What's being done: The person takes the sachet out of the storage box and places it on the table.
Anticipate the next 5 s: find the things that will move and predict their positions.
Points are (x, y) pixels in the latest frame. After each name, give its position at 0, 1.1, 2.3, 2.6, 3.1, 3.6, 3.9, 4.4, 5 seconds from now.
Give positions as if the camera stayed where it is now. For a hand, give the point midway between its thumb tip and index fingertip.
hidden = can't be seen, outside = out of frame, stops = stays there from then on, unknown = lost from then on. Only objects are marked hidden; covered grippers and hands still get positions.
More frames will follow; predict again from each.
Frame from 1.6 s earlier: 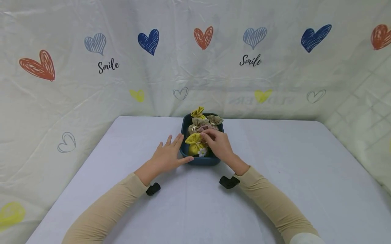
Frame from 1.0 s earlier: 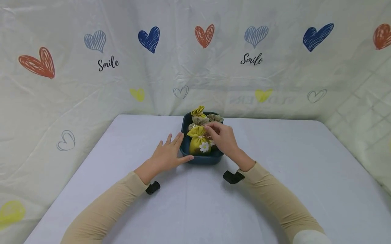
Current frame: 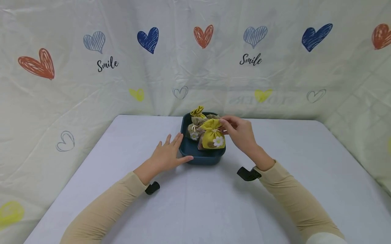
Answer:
yellow sachet with white flower: (213, 135) (241, 127) (262, 127) (264, 128) (268, 130) (268, 133) stops
right hand: (225, 122) (255, 112) (277, 114) (279, 115) (283, 117) (283, 120) stops

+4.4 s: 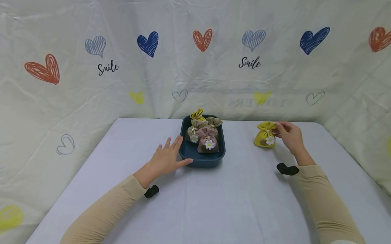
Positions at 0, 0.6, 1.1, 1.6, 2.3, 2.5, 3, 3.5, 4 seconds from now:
right hand: (282, 123) (281, 124) (282, 126) (289, 125) (288, 123) (284, 123) (268, 125) (255, 127) (236, 129)

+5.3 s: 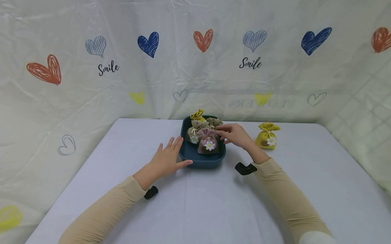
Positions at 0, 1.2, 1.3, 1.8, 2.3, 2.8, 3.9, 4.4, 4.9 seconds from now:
pink sachet with white flower: (208, 142) (208, 141) (209, 141) (210, 137) (211, 134) (215, 131) (230, 131) (237, 132) (247, 133)
right hand: (221, 131) (218, 130) (217, 130) (220, 125) (223, 121) (228, 118) (245, 118) (252, 119) (263, 120)

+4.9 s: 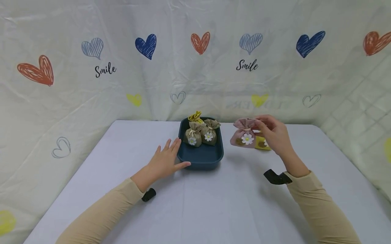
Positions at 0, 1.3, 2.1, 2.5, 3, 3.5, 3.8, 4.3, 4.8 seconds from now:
pink sachet with white flower: (244, 134) (266, 132) (281, 132) (288, 132) (291, 136) (293, 138) stops
right hand: (260, 121) (283, 118) (300, 115) (306, 117) (309, 119) (311, 123) (313, 124) (310, 128) (308, 129)

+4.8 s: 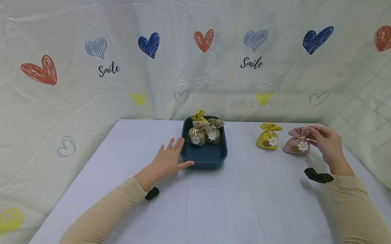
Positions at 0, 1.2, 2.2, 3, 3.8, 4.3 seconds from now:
right hand: (315, 128) (323, 130) (323, 120) (289, 122) (261, 121) (238, 124)

